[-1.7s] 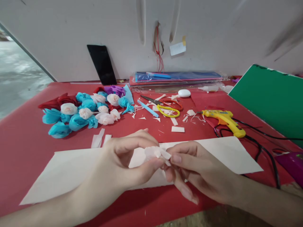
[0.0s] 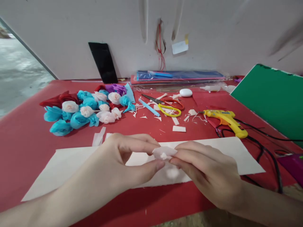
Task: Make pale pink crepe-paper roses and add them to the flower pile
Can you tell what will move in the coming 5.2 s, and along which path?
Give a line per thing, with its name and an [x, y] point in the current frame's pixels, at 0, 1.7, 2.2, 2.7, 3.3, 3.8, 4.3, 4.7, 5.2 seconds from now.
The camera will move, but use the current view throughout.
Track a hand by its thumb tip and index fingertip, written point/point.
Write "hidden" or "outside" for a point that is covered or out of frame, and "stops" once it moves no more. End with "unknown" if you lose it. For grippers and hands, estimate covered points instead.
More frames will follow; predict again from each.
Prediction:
left hand: [161, 163]/[179, 155] [167, 156]/[181, 162] [166, 156]/[183, 156] [168, 159]/[174, 169] [169, 155]/[175, 171] [167, 157]/[173, 170] [168, 159]/[174, 168] [165, 158]/[168, 167] [167, 160]/[171, 167]
right hand: [175, 159]/[170, 163] [165, 156]/[168, 167] [167, 157]/[176, 175] [167, 160]/[174, 180] [169, 159]/[170, 181] [166, 163]/[176, 184] [168, 167]/[171, 182] [165, 166]/[164, 180] [168, 161]/[169, 182]

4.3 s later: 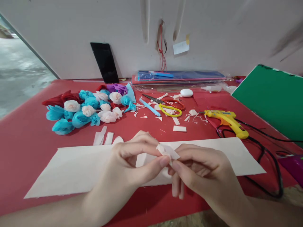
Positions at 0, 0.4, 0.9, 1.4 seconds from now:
left hand: [168, 158]/[175, 167] [166, 158]/[169, 166] [167, 159]/[171, 166] [152, 148]/[162, 154]
right hand: [168, 166]/[171, 181] [165, 165]/[164, 179] [168, 160]/[169, 181] [169, 160]/[173, 184]

